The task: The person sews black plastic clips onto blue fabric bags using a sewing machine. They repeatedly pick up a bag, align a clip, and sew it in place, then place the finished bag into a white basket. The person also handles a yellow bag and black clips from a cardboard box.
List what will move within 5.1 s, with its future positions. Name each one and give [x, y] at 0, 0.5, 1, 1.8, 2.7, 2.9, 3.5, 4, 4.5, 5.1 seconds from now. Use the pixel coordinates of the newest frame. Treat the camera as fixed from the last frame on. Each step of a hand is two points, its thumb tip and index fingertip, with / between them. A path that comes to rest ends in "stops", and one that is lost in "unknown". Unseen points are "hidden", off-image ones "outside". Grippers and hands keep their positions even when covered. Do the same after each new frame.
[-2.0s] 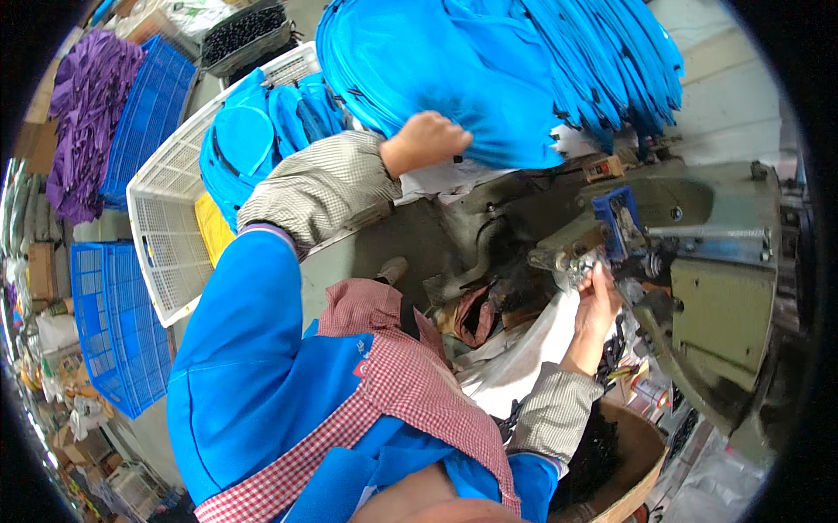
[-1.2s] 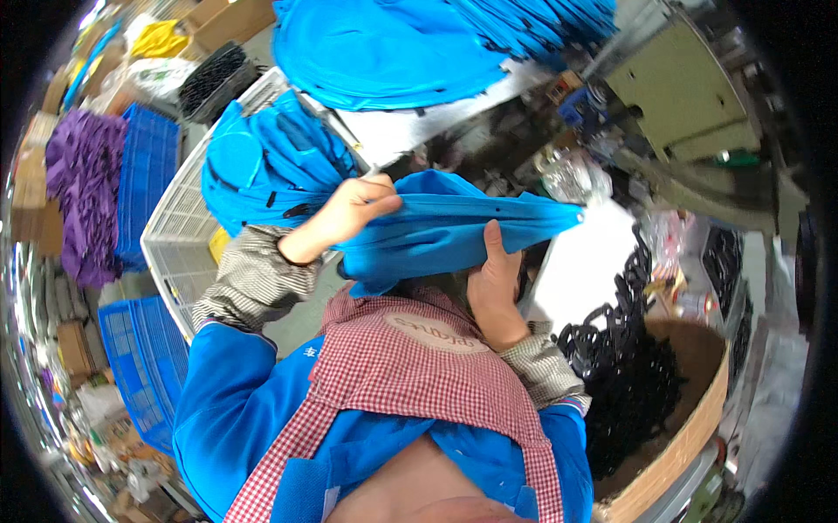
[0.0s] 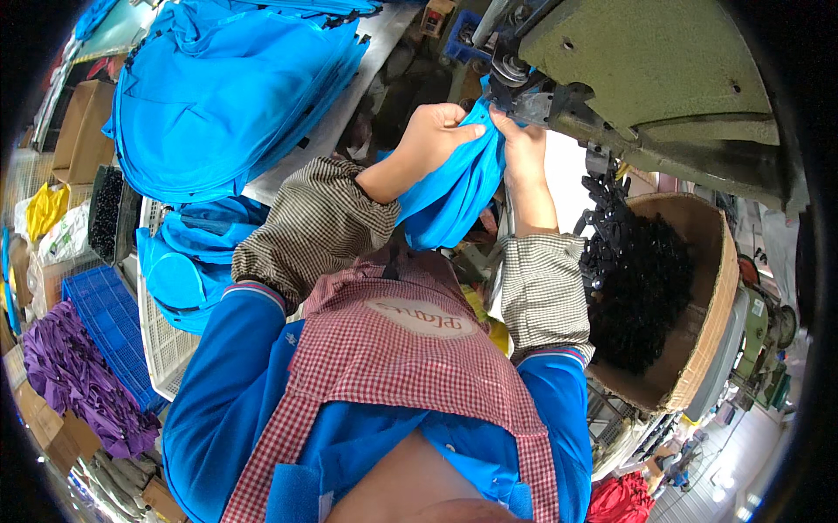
blue fabric bag: [456, 183] [461, 182] [453, 180] [465, 175] [454, 193] [446, 194] [418, 200] [439, 168] [465, 169] [459, 172]
black hinged plastic clip: hidden hidden hidden [574, 225] [465, 168] [458, 163] [407, 256] [391, 193] [437, 155] [438, 157]
left hand: [482, 126]/[479, 131] [481, 128]/[478, 133] [444, 133]/[448, 137] [450, 134]/[455, 140] [465, 139]/[473, 150] [468, 141]/[474, 148] [419, 241]/[412, 210] [440, 141]/[436, 132] [486, 112]/[483, 113] [481, 114]/[482, 111]
right hand: [493, 110]/[502, 95] [490, 109]/[496, 95] [507, 202]/[500, 189] [588, 217]/[586, 211] [538, 154]/[533, 157] [502, 123]/[495, 117] [490, 113]/[492, 116] [475, 171]/[463, 164] [526, 135]/[514, 131] [513, 132]/[503, 130]

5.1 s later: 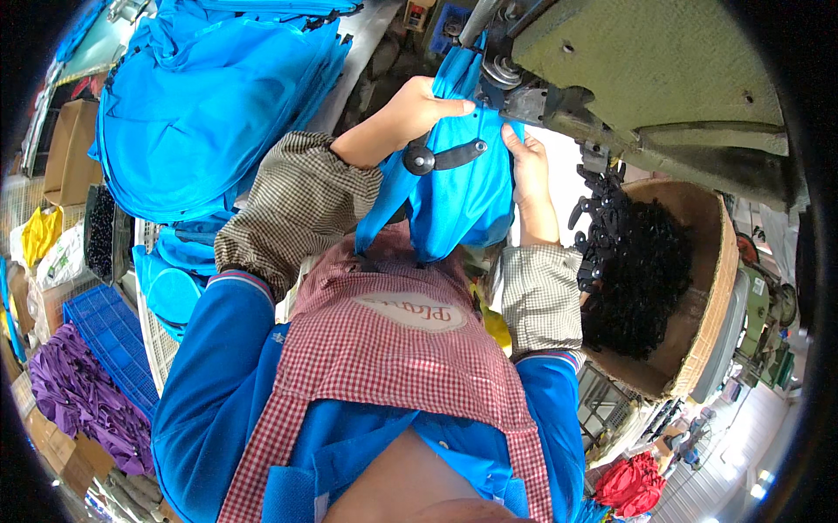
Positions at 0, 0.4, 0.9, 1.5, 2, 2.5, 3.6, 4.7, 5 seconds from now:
blue fabric bag: [452, 170] [453, 173] [447, 153] [454, 155] [392, 194] [362, 253] [465, 223] [442, 178] [438, 180]
black hinged plastic clip: [429, 157] [434, 161] [465, 157] [448, 183] [396, 234] hidden hidden hidden hidden
left hand: [471, 110]/[472, 107] [465, 109]/[467, 108] [465, 158]/[472, 154] [449, 186]/[448, 162] [407, 238]/[395, 196] [239, 297]/[257, 268] [473, 238]/[472, 204] [461, 129]/[461, 126] [458, 127]/[453, 124]
right hand: [505, 125]/[494, 124] [512, 161]/[510, 163] [484, 130]/[483, 160] [483, 115]/[487, 115] [483, 105]/[480, 106] [481, 183]/[459, 188] [502, 186]/[498, 173] [470, 107]/[471, 93] [461, 105]/[464, 97]

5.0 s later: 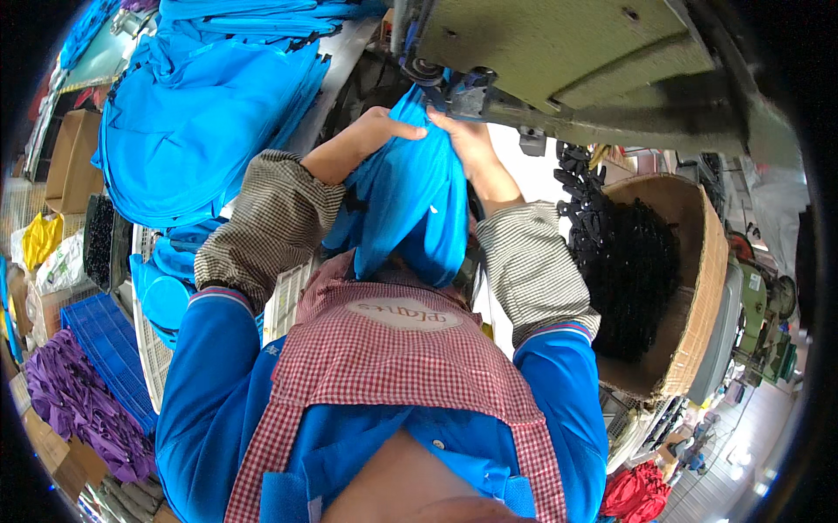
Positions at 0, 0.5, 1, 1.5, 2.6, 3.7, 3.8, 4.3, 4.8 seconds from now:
blue fabric bag: [409, 190] [390, 180] [412, 190] [416, 186] [409, 179] [423, 164] stops
black hinged plastic clip: hidden [560, 212] [436, 170] [430, 170] [391, 228] [399, 179] [401, 180] [398, 179] [421, 170]
left hand: [422, 137]/[421, 136] [407, 146]/[405, 145] [415, 149]/[416, 144] [415, 147]/[421, 146] [399, 166]/[407, 162] [426, 119]/[432, 113] [426, 119]/[431, 115] [424, 121]/[428, 121] [401, 132]/[409, 129]
right hand: [429, 118]/[434, 110] [550, 214]/[565, 217] [459, 189]/[448, 169] [463, 190]/[465, 164] [467, 125]/[470, 126] [437, 138]/[429, 144] [436, 135]/[426, 139] [456, 159]/[452, 162] [438, 142]/[439, 168]

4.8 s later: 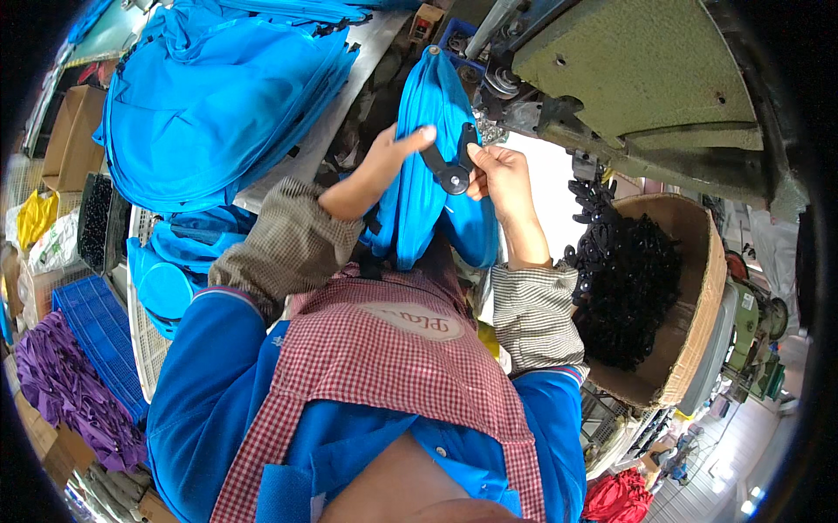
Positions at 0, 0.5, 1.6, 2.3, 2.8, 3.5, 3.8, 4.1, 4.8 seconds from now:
blue fabric bag: [432, 163] [449, 185] [191, 277] [191, 277] [191, 277] [191, 277] [191, 277] [182, 292] [180, 294]
left hand: [436, 130]/[441, 127] [446, 137]/[451, 131] [305, 299]/[294, 294] [377, 362]/[375, 362] [327, 345]/[326, 343] [309, 402]/[308, 399] [340, 390]/[342, 387] [341, 379]/[344, 377] [315, 389]/[319, 389]
right hand: [471, 143]/[470, 169] [479, 136]/[482, 129] [497, 103]/[497, 106] [473, 202]/[448, 180] [473, 118]/[467, 123] [223, 263]/[229, 264] [179, 281]/[185, 268] [184, 284]/[182, 276] [147, 294]/[159, 278]

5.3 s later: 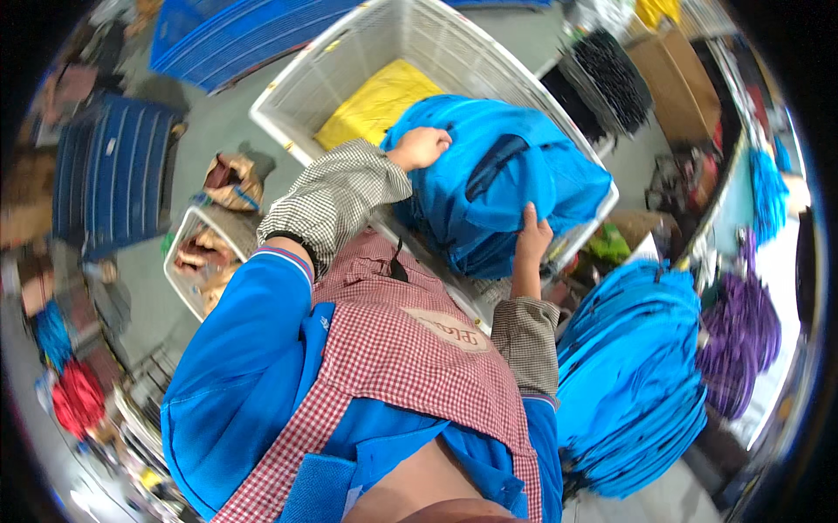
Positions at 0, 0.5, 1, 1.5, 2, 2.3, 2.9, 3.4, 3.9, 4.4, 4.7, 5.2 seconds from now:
left hand: [447, 148]/[447, 144] [471, 132]/[464, 123] [472, 118]/[460, 112] [474, 148]/[481, 120] [335, 170]/[337, 155] [379, 195]/[381, 186] [519, 378]/[522, 384] [543, 397]/[568, 412] [549, 392]/[571, 407] [554, 393]/[574, 409] stops
right hand: [529, 205]/[521, 214] [526, 208]/[517, 223] [447, 201]/[467, 193] [521, 188]/[522, 191] outside outside [399, 481]/[385, 479] [381, 474]/[377, 466] [356, 460]/[354, 454] [312, 495]/[298, 503] [307, 492]/[295, 495] [353, 495]/[348, 505]

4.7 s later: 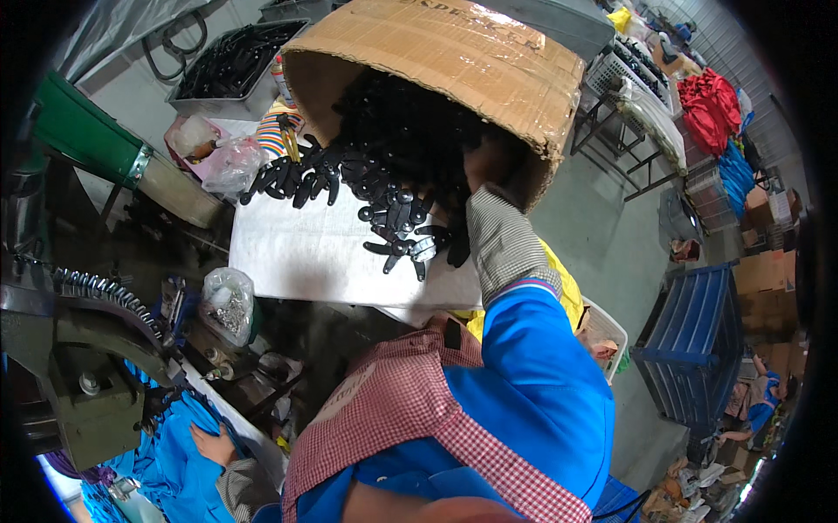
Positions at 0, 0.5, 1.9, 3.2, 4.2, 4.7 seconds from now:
yellow woven sack: [557, 288] [557, 288] [528, 293] [506, 307] [497, 332] [511, 327]
left hand: [219, 425]/[189, 420] [217, 426]/[188, 421] [201, 422]/[170, 414] [462, 350]/[445, 337] [445, 381]/[431, 392] [455, 364]/[451, 373]
right hand: [466, 145]/[485, 133] [394, 190]/[399, 165] [527, 285]/[546, 296] [500, 362]/[498, 368] [501, 406]/[501, 402] [548, 344]/[546, 340]

